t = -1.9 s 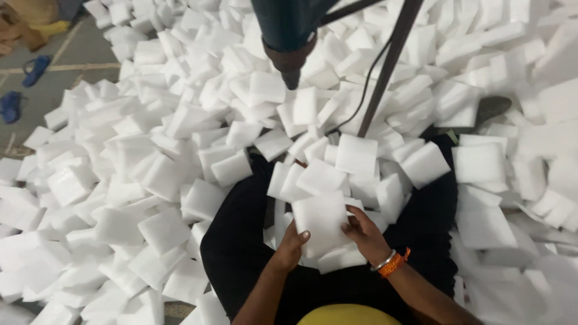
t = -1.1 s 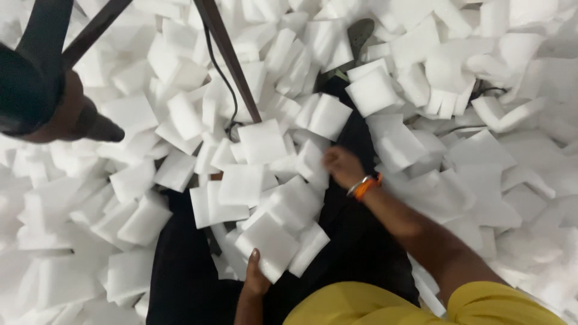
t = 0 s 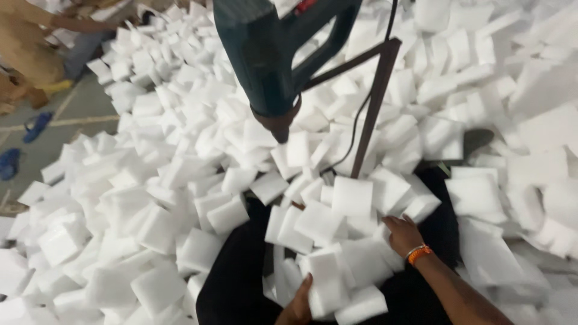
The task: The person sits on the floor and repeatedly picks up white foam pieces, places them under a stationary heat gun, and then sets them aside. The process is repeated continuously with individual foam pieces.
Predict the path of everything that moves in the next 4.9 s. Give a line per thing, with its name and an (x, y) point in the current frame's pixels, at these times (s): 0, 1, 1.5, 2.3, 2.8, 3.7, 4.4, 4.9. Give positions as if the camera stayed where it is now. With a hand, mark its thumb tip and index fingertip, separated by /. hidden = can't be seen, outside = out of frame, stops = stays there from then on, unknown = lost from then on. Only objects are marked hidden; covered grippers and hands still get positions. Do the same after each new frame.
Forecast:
white foam square: (325, 283) (281, 301) (293, 303) (316, 316) (294, 300) stops
folded white foam piece: hidden hidden hidden (414, 256) (304, 251) (286, 222) (273, 215) (259, 164)
left hand: (306, 271)/(318, 277) (263, 285)/(271, 293) (272, 291)/(287, 293) outside/(307, 288) (288, 287)/(272, 250) (259, 254)/(244, 233) (230, 221)/(247, 218) (218, 171)/(229, 170)
right hand: (392, 232)/(383, 214) (514, 310)/(522, 298) outside (421, 276)/(434, 258) (325, 270)/(325, 244) (312, 224)/(317, 203) (287, 225)/(300, 192) (274, 158)/(281, 153)

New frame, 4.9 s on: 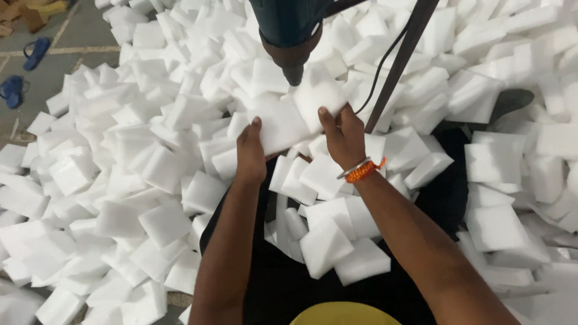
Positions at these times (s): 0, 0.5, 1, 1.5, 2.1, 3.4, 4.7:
white foam square: (325, 247) (325, 247) (325, 247) (325, 247) (333, 263) (265, 186) (292, 171)
folded white foam piece: (301, 116) (297, 108) (315, 163) (321, 187) (374, 209) (338, 205) (332, 174)
left hand: (256, 119)/(266, 121) (261, 110)/(258, 111) (287, 163)/(280, 159) (296, 198)/(287, 190) (344, 283)/(329, 235) (270, 173)/(249, 147) (301, 173)/(292, 148)
right hand: (321, 109)/(326, 105) (319, 112)/(327, 102) (331, 177)/(336, 171) (324, 229)/(317, 207) (379, 224)/(389, 200) (350, 215)/(360, 185) (348, 175)/(356, 143)

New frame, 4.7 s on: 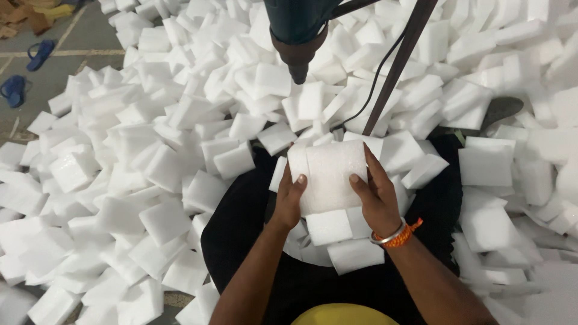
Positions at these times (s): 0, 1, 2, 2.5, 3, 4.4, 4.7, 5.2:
white foam square: (299, 172) (297, 104) (306, 202) (307, 177) (304, 125) (319, 213) (312, 178) (304, 119)
folded white foam piece: (336, 176) (327, 93) (335, 201) (335, 173) (335, 122) (338, 204) (334, 173) (327, 113)
left hand: (307, 174)/(296, 151) (283, 89)/(294, 83) (325, 223)/(298, 180) (309, 186)/(302, 161) (298, 127)/(299, 114) (333, 252)/(307, 190) (319, 188)/(297, 160) (296, 117)/(288, 102)
right hand: (352, 177)/(360, 147) (336, 88)/(343, 63) (367, 184)/(357, 176) (353, 183)/(359, 157) (351, 129)/(353, 108) (360, 195)/(352, 195) (350, 163)/(355, 163) (348, 75)/(348, 71)

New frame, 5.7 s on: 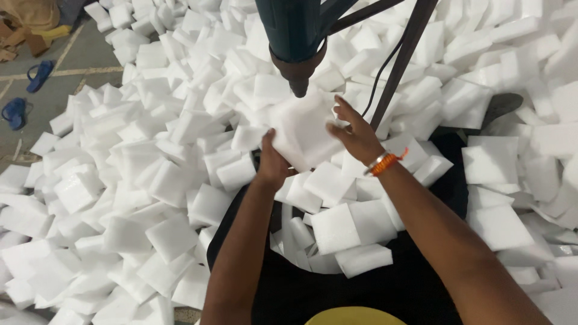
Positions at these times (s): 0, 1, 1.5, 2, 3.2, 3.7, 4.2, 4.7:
white foam square: (285, 140) (284, 172) hidden hidden hidden hidden hidden hidden
folded white foam piece: (309, 129) (303, 172) hidden hidden hidden hidden hidden hidden
white foam square: (335, 228) (335, 228) (335, 228) (335, 228) (345, 208) (349, 206) (355, 199) (347, 203)
white foam slab: hidden hidden hidden hidden hidden hidden (452, 145) (382, 221)
left hand: (272, 129)/(289, 127) (271, 180)/(288, 186) (68, 279)/(79, 270) (281, 228)/(274, 213) (325, 220)/(315, 214) (330, 221)/(322, 213) (334, 214)/(327, 208) (326, 216)/(314, 210)
right hand: (328, 123)/(336, 99) (324, 175)/(326, 158) (332, 220)/(330, 210) (377, 231)/(374, 224) (427, 115)/(435, 110) (407, 87)/(404, 74) (459, 162)/(466, 141) (416, 211)/(405, 198)

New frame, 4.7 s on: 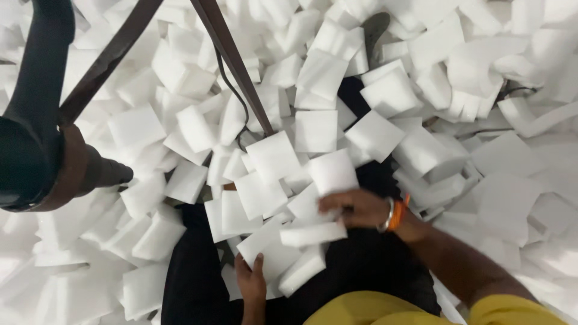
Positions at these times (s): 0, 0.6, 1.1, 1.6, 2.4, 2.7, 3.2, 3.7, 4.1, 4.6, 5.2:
white foam square: (267, 248) (251, 257) (246, 261) (220, 276) outside outside outside outside (173, 287) (95, 218) (126, 255)
folded white foam piece: hidden hidden hidden (322, 123) (231, 291) (232, 289) (234, 291) (232, 274) (222, 236) (153, 164) (173, 201)
white foam slab: (312, 235) (299, 265) stops
left hand: (260, 255)/(246, 252) (242, 267)/(224, 259) (243, 267)/(230, 261) (222, 278)/(212, 269) (179, 312)/(170, 280) outside/(181, 279) outside/(175, 284) (194, 320)/(183, 265) (180, 269)/(173, 236) (115, 212)/(101, 184) (118, 237)/(113, 202)
right hand: (334, 222)/(319, 205) (307, 199)/(306, 177) (268, 112)/(279, 103) (323, 143)/(324, 142) (255, 301)/(235, 245) (254, 301)/(238, 243) (253, 292)/(238, 242) (247, 264)/(238, 220) (232, 228)/(224, 200) (148, 150)/(139, 133) (182, 188)/(174, 168)

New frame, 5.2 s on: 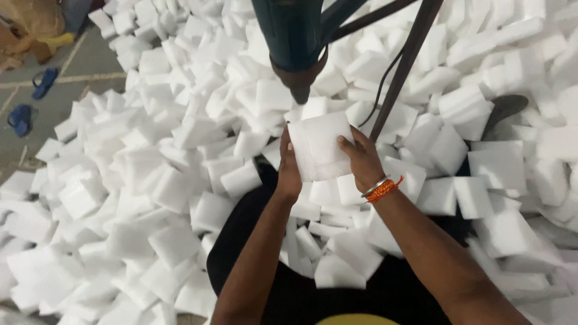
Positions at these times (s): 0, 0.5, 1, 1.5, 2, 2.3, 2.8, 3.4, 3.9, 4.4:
white foam square: (300, 152) (326, 211) (311, 206) (301, 206) (310, 168) (308, 135) (302, 106) (311, 172) (314, 199) (309, 181)
folded white foam piece: (327, 144) (355, 204) (350, 200) (338, 198) (341, 162) (341, 127) (336, 97) (338, 165) (345, 195) (339, 176)
left hand: (291, 142)/(291, 123) (228, 144)/(226, 130) (322, 251)/(308, 178) (310, 218)/(293, 179) (311, 173)/(299, 151) (305, 138)/(298, 120) (284, 98)/(286, 83) (306, 174)/(298, 156) (318, 207)/(301, 176) (317, 178)/(293, 151)
right hand: (340, 139)/(338, 125) (371, 196)/(365, 185) (373, 190)/(363, 185) (358, 206)/(361, 174) (361, 165)/(361, 144) (359, 129)/(358, 110) (347, 88)/(354, 66) (355, 167)/(358, 148) (367, 172)/(365, 169) (365, 158)/(365, 157)

